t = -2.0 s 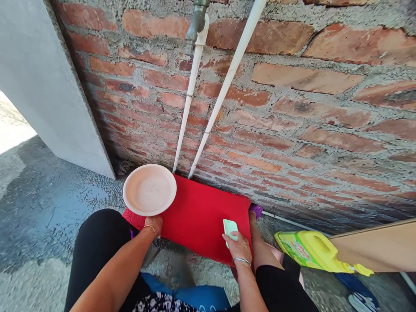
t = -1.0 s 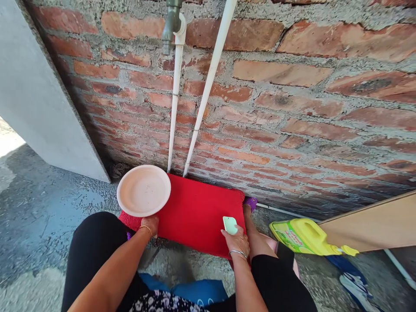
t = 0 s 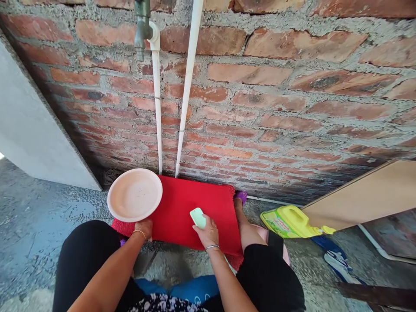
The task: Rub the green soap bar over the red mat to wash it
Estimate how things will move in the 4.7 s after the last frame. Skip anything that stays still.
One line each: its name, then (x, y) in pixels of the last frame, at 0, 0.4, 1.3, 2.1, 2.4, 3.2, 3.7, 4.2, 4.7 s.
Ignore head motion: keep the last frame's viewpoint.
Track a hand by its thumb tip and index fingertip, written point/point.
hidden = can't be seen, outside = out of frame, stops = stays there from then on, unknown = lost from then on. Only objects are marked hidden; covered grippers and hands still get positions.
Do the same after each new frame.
light green soap bar: (198, 218) (217, 221) (190, 215) (181, 211) (191, 206) (197, 202) (168, 201) (192, 197) (201, 196)
right hand: (197, 226)/(202, 216) (212, 225)/(222, 219) (189, 223)/(193, 215) (180, 219)/(183, 212) (189, 213)/(193, 208) (193, 207)/(197, 205) (168, 207)/(170, 202) (188, 201)/(193, 199) (197, 200)/(202, 198)

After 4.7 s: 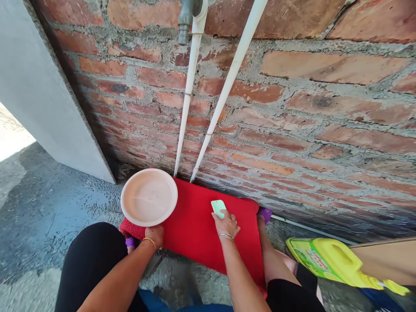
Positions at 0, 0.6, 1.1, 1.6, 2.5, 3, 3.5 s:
light green soap bar: (219, 209) (183, 192) (251, 214) (237, 232) (228, 223) (241, 227) (254, 230)
right hand: (214, 213)/(220, 212) (181, 200)/(184, 195) (243, 215)/(250, 217) (235, 240)/(238, 235) (226, 232)/(228, 226) unknown

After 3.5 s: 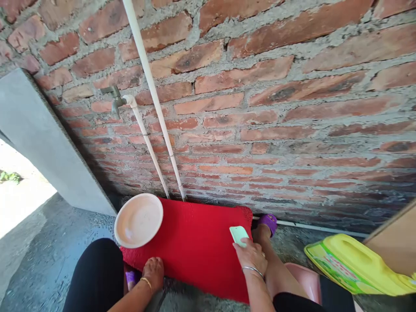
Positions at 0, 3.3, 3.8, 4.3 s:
light green soap bar: (239, 236) (202, 249) (172, 257) (193, 252)
left hand: (158, 273)/(159, 259) (154, 285)/(161, 267) (155, 293)/(162, 275) (156, 292)/(163, 278)
right hand: (235, 241)/(239, 239) (197, 256)/(202, 262) (174, 257)/(178, 260) (187, 263)/(189, 264)

